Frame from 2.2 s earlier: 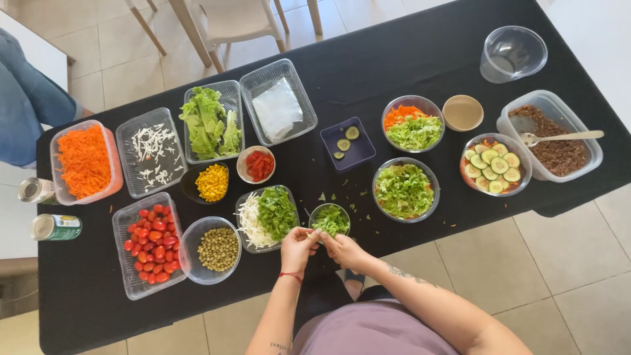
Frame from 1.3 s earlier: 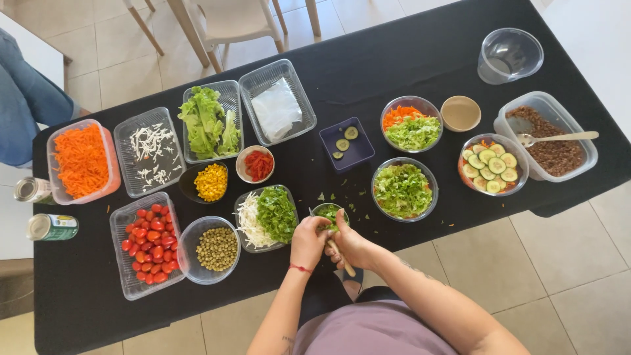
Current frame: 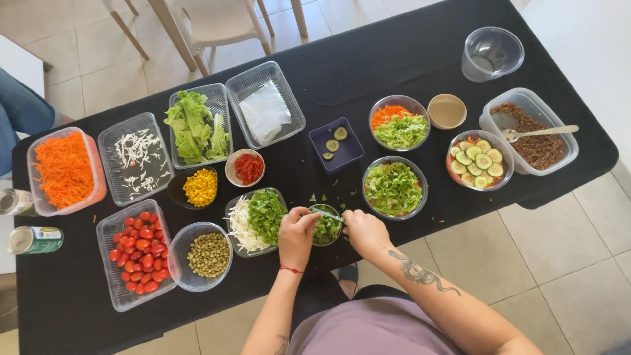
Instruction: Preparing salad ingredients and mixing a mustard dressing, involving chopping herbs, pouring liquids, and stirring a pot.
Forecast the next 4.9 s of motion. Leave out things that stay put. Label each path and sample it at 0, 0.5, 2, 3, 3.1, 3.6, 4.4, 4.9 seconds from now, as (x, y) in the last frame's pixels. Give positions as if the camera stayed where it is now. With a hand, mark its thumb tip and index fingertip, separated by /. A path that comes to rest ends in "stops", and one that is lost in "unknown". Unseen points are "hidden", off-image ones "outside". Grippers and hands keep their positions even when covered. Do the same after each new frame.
small green cup: (323, 225) (323, 225) (528, 152) (596, 118) (602, 117) (614, 113) stops
small knife with cream handle: (331, 216) (331, 209) (351, 213) stops
portion of chopped lettuce: (325, 226) (325, 226) (537, 149) (505, 153) (504, 153) (496, 146) stops
left hand: (316, 220)/(318, 216) (315, 238)/(321, 225) (479, 189)/(471, 149) (478, 154)/(490, 145) (478, 162)/(490, 157) (500, 169)/(508, 147) (495, 164)/(499, 153) (489, 173)/(496, 155)
right hand: (348, 232)/(351, 221) (358, 235)/(346, 213) (547, 163)/(545, 147) (598, 139)/(618, 115) (606, 138)/(625, 115) (624, 132)/outside stops

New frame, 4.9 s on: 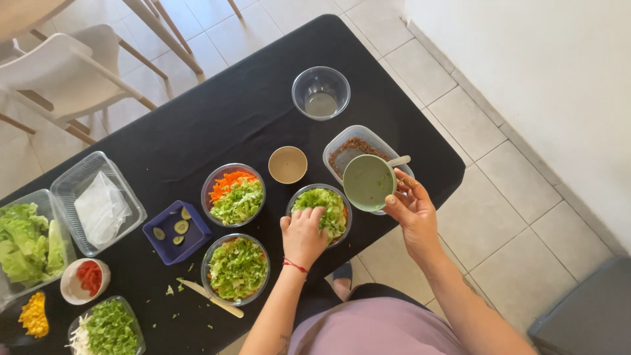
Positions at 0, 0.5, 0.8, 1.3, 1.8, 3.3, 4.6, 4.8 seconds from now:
small green cup: (369, 183) (368, 185) (370, 187) (365, 189) (323, 213) (178, 326) (173, 332) (173, 332)
portion of chopped lettuce: (323, 208) (325, 208) (316, 206) (325, 214) (288, 219) (307, 220) (318, 217) (318, 217)
left hand: (322, 232)/(323, 214) (324, 224)/(333, 210) (341, 227)/(345, 213) (309, 220)/(315, 205) (298, 224)/(305, 205) (152, 347)/(158, 335) (251, 268)/(245, 250) (289, 270)/(295, 229)
right hand: (386, 197)/(396, 171) (386, 198)/(394, 172) (388, 198)/(397, 173) (385, 201)/(392, 176) (349, 208)/(343, 202) (305, 230)/(298, 224) (304, 273)/(306, 270) (314, 259)/(315, 221)

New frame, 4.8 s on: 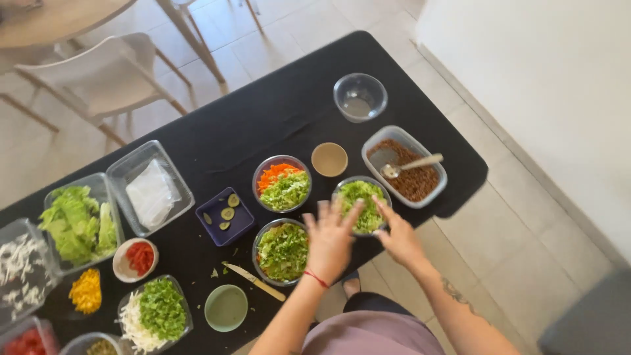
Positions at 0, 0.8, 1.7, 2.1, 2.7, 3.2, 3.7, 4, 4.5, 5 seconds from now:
small green cup: (226, 308) (226, 308) (211, 347) outside outside outside outside outside outside outside
left hand: (349, 244)/(361, 203) (339, 254)/(323, 218) outside outside outside/(204, 353) outside outside outside outside unknown
right hand: (374, 233)/(375, 199) (342, 194)/(320, 172) outside/(178, 344) (259, 348)/(224, 309) (309, 153)/(291, 133) (294, 149)/(281, 131) outside outside outside outside

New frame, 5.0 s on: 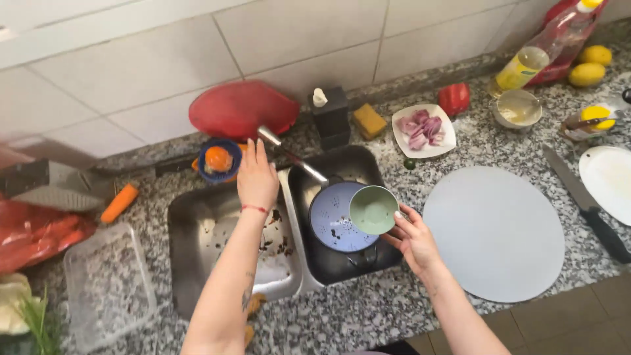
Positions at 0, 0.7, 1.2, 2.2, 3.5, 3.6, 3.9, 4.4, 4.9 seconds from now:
small green cup: (374, 210) (303, 207) (280, 225) (240, 214) (350, 206) (374, 197) (415, 192) stops
blue colander: (340, 217) (340, 217) (340, 217) (340, 217) (340, 217) (340, 217) (349, 219) (343, 209) (327, 226)
chrome swivel faucet: (296, 160) (284, 165) (283, 178) stops
left hand: (270, 165)/(259, 142) (285, 180)/(306, 174) (255, 228)/(263, 227) (254, 230)/(247, 206) (315, 222)/(316, 215) (324, 230)/(322, 225) (336, 242)/(328, 247) (316, 240)/(307, 234) (287, 235)/(282, 205)
right hand: (397, 214)/(395, 205) (318, 208)/(321, 196) (294, 221)/(300, 212) (289, 204)/(286, 209) (348, 225)/(334, 215) (369, 217)/(359, 207) (388, 216)/(394, 202) (360, 241)/(381, 228) (370, 210)/(360, 191)

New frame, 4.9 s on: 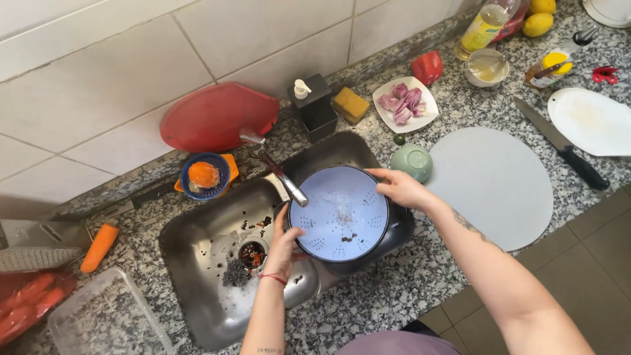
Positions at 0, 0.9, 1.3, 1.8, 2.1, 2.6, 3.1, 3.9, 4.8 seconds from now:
blue colander: (338, 214) (335, 211) (361, 200) (339, 215) (291, 234) (331, 203) (360, 210) (402, 205) (343, 206)
left hand: (304, 232)/(288, 203) (294, 230)/(292, 221) (354, 215)/(354, 204) (297, 227)/(293, 217) (246, 243)/(238, 227) (296, 224)/(286, 215) (372, 231)/(371, 221) (369, 225)/(369, 224) (229, 222)/(232, 222)
right hand: (381, 188)/(364, 171) (360, 194)/(356, 166) (319, 186)/(329, 157) (378, 191)/(380, 183) (335, 224)/(336, 210) (363, 196)/(366, 161) (321, 206)/(327, 165) (454, 205)/(451, 185) (381, 213)/(381, 193)

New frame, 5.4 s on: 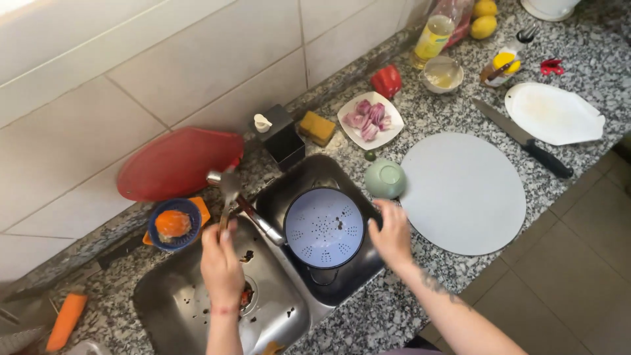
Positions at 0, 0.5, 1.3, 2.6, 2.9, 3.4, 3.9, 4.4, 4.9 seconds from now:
small green cup: (385, 179) (364, 204) (355, 230) outside outside outside (316, 300) (357, 293) (338, 298)
spoon with wooden handle: (227, 200) (297, 278) (323, 234) stops
mustard-yellow cloth: (272, 349) (272, 349) (272, 349) outside (237, 344) outside outside stops
left hand: (224, 232)/(228, 229) (287, 307)/(286, 297) outside outside outside outside outside outside outside
right hand: (368, 219)/(374, 198) (358, 225)/(370, 182) (369, 250)/(349, 226) outside (248, 354)/(225, 345) outside (328, 310)/(319, 299) (379, 295)/(381, 305) (360, 312)/(355, 316)

